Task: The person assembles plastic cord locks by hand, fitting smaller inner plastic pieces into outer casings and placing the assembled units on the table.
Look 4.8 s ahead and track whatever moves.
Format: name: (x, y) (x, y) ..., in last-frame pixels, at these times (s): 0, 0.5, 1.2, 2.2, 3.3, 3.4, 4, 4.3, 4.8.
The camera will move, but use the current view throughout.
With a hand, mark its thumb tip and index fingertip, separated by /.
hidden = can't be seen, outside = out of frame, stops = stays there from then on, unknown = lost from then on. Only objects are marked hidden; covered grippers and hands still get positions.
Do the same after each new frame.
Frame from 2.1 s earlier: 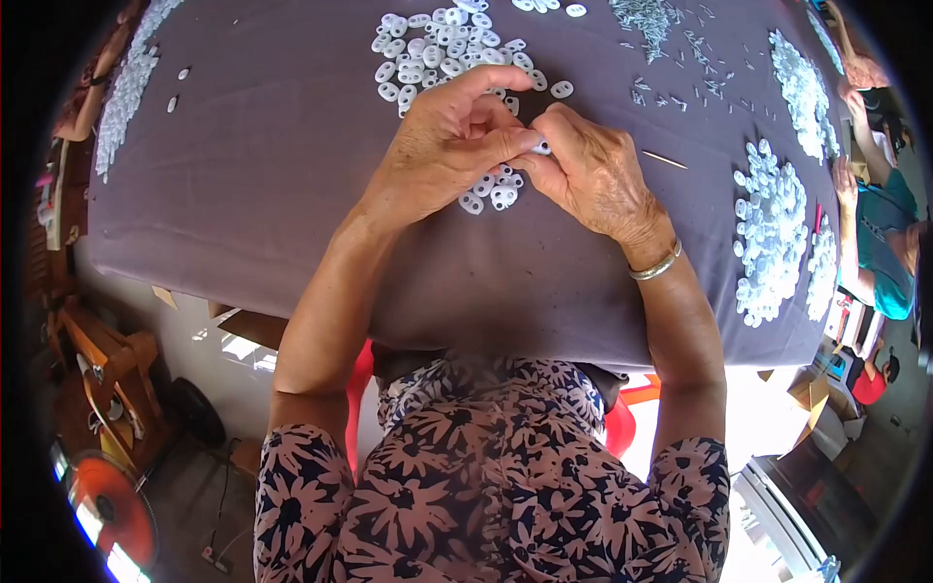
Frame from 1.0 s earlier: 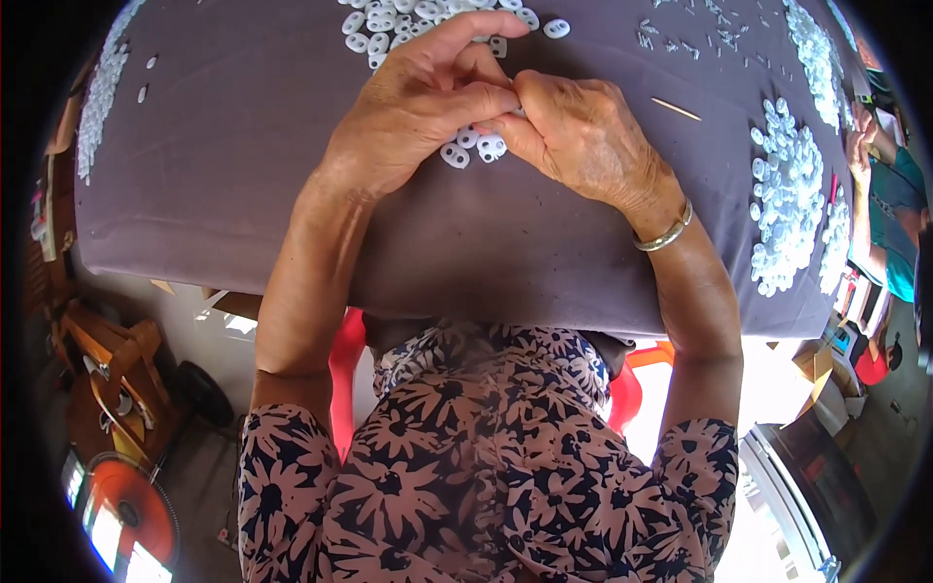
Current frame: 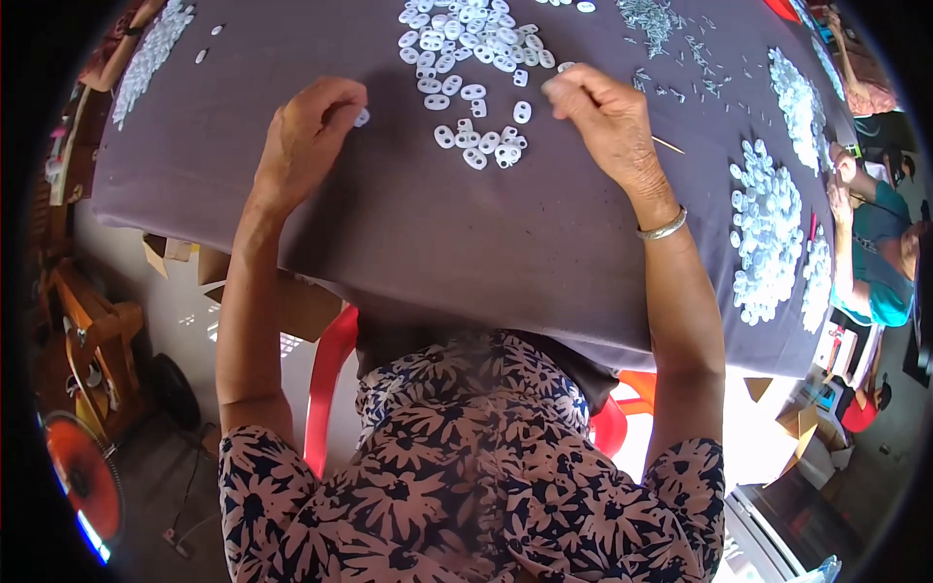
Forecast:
small white inner plunger: (518, 143) (519, 135) hidden (551, 102) (547, 89) (547, 91) (532, 91) (532, 87) (527, 67)
left hand: (355, 106)/(358, 98) (475, 55)/(484, 32) (504, 58)/(510, 41) (536, 97)/(546, 74) (540, 90)/(546, 52) (536, 92)/(543, 53) (520, 89)/(522, 57) (517, 83)/(522, 53) (511, 65)/(510, 38)
right hand: (549, 86)/(552, 93) (531, 133)/(523, 119) (524, 118)/(518, 111) (560, 90)/(552, 91) (555, 91)/(550, 91) (553, 93)/(549, 93) (534, 97)/(534, 97) (537, 94)/(538, 94) (646, 44)/(651, 40)

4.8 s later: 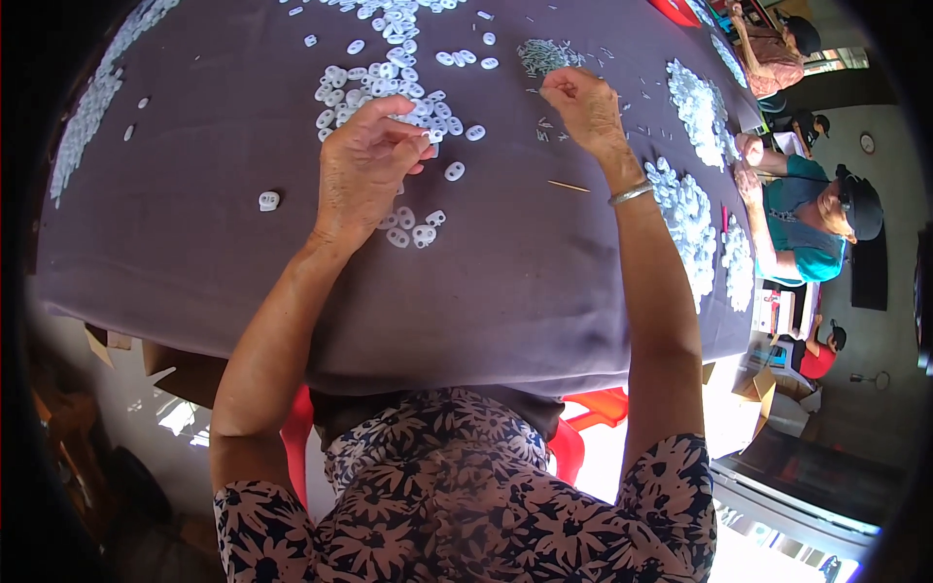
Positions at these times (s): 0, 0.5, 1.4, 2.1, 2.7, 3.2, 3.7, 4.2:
small white inner plunger: (434, 137) (441, 139) (452, 154) (450, 156) (440, 150) (437, 134) (407, 116) (411, 118)
left hand: (419, 137)/(417, 109) (426, 136)/(419, 108) (440, 152)/(432, 112) (439, 155)/(429, 113) (428, 149)/(424, 143) (422, 134)/(402, 110) (393, 117)/(370, 92) (399, 123)/(377, 94)
right hand: (545, 87)/(550, 83) (533, 100)/(538, 102) (464, 132)/(456, 131) (455, 140)/(449, 141) (444, 136)/(440, 138) (470, 138)/(463, 140) (450, 187)/(439, 169) (475, 192)/(471, 177)

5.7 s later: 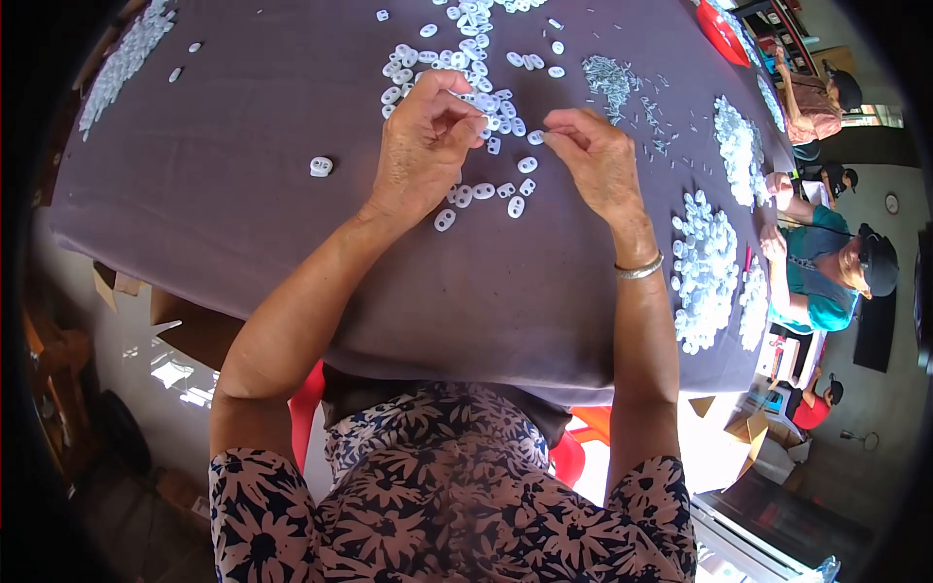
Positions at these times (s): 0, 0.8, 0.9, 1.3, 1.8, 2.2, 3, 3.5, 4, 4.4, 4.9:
white oval cord lock casing: (536, 137) (553, 118) (546, 124) (544, 131) (542, 133) (528, 121) (517, 132) (505, 139) (504, 133) (506, 141) (505, 151)
small white inner plunger: (490, 125) (491, 125) (498, 127) (493, 125) (490, 127) (505, 138) (505, 150) (505, 148) hidden hidden hidden
left hand: (481, 120)/(470, 93) (484, 120)/(476, 95) (483, 123)/(475, 98) (482, 121)/(475, 98) (480, 121)/(470, 95) (495, 134)/(489, 108) (493, 147)/(494, 113) (490, 143)/(487, 105) (490, 134)/(472, 96) (494, 127)/(492, 99) (502, 141)/(506, 104)
right hand: (550, 137)/(552, 125) (553, 123)/(559, 121) (550, 124)/(555, 123) (558, 139)/(562, 135) (547, 139)/(555, 129) (530, 123)/(529, 120) (523, 127)/(516, 127) (510, 137)/(508, 136) (500, 151)/(504, 122) (499, 154)/(508, 125) (489, 165)/(502, 133)

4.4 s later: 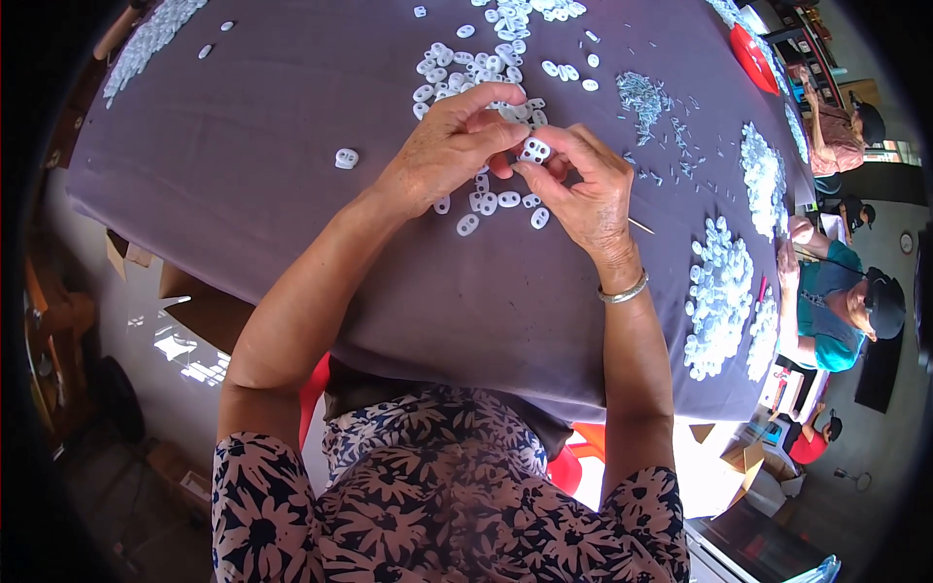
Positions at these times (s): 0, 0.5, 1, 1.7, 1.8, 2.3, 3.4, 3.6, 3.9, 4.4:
white oval cord lock casing: (535, 150) (533, 160) (534, 160) (528, 181) (528, 181) hidden hidden (318, 146) stops
small white inner plunger: hidden hidden hidden hidden hidden hidden (483, 176) (508, 159) (548, 135) (537, 137)
left hand: (524, 135)/(524, 107) (531, 150)/(537, 113) (529, 154)/(529, 108) (528, 169)/(542, 128) (525, 170)/(541, 130) (518, 165)/(544, 129) (378, 135)/(381, 116) (474, 120)/(464, 111) (533, 99)/(518, 135) (531, 145)/(538, 96)
right hand: (525, 163)/(538, 134) (515, 172)/(531, 141) (515, 170)/(531, 144) (501, 194)/(535, 183) (500, 193)/(533, 185) (499, 186)/(529, 180) (483, 185)/(495, 172) (489, 181)/(502, 172) (551, 130)/(551, 128) (547, 133)/(543, 127)

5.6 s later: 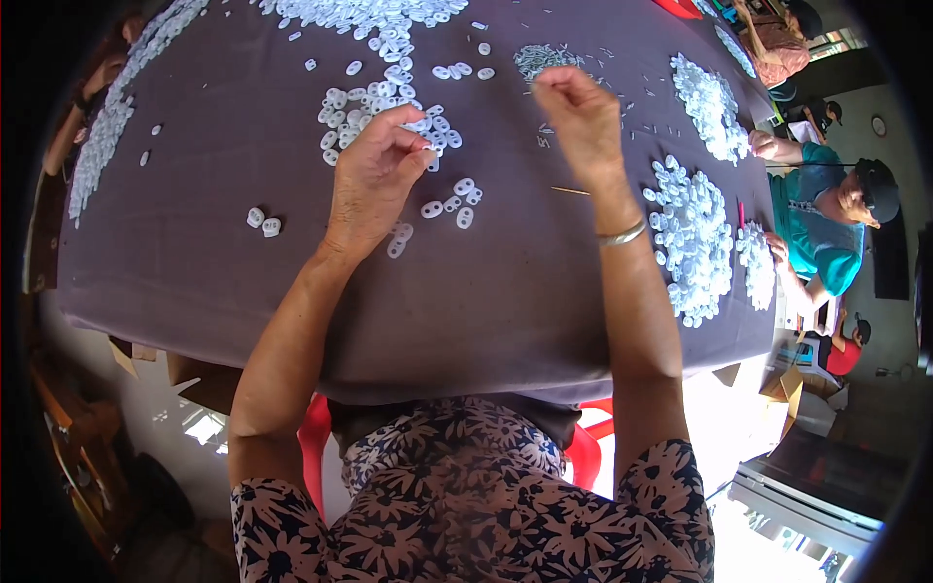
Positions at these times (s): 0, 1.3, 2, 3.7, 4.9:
small white inner plunger: (433, 160) (440, 154) (442, 159) (411, 136) (409, 135)
left hand: (427, 156)/(422, 116) (434, 157)/(422, 114) (436, 164)/(425, 115) (396, 138)/(387, 135) (402, 137)/(392, 102)
right hand: (529, 88)/(529, 84) (449, 134)/(446, 130) (443, 145)/(441, 147) (465, 164)/(464, 161) (474, 208)/(474, 198)

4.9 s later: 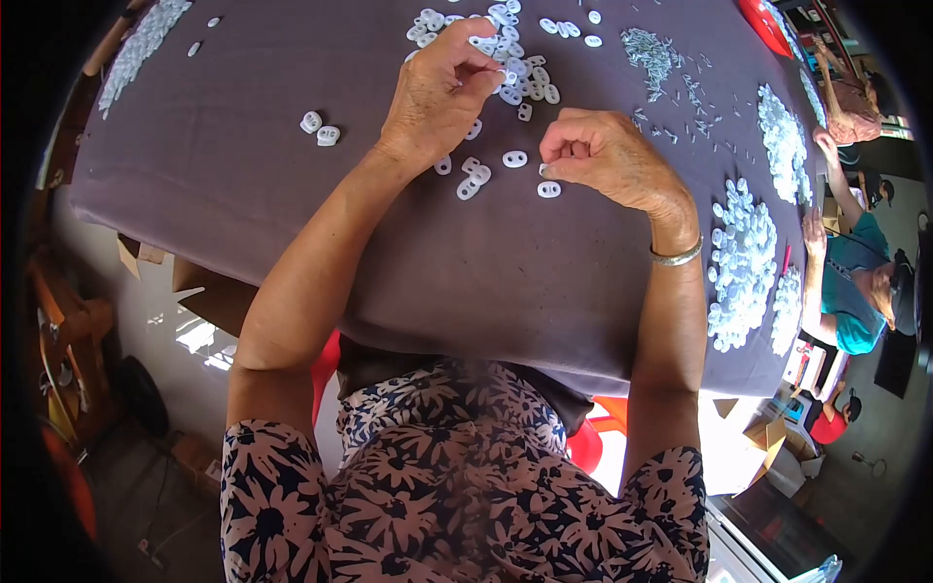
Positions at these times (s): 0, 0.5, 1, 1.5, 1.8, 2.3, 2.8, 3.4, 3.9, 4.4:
small white inner plunger: (509, 77) (514, 78) (506, 78) (516, 77) (523, 87) (541, 120) (541, 127) (538, 120) (532, 124) hidden
white oval cord lock casing: (515, 159) (515, 159) (507, 156) (516, 147) (563, 110) (557, 101) (549, 102) (542, 106) (533, 112) (538, 117)
left hand: (500, 77)/(499, 39) (501, 75)/(500, 39) (506, 70)/(506, 45) (504, 72)/(501, 44) (509, 83)/(514, 46) (528, 114)/(539, 73) (526, 120)/(540, 75) (524, 115)/(531, 68) (518, 118)/(516, 64) (527, 118)/(531, 72)
right hand: (556, 171)/(558, 161) (553, 123)/(555, 116) (518, 162)/(521, 146) (527, 147)/(524, 141) (563, 107)/(553, 101) (565, 94)/(556, 92) (559, 95)/(551, 90) (548, 102)/(544, 94) (541, 113)/(537, 100) (532, 131)/(534, 107)

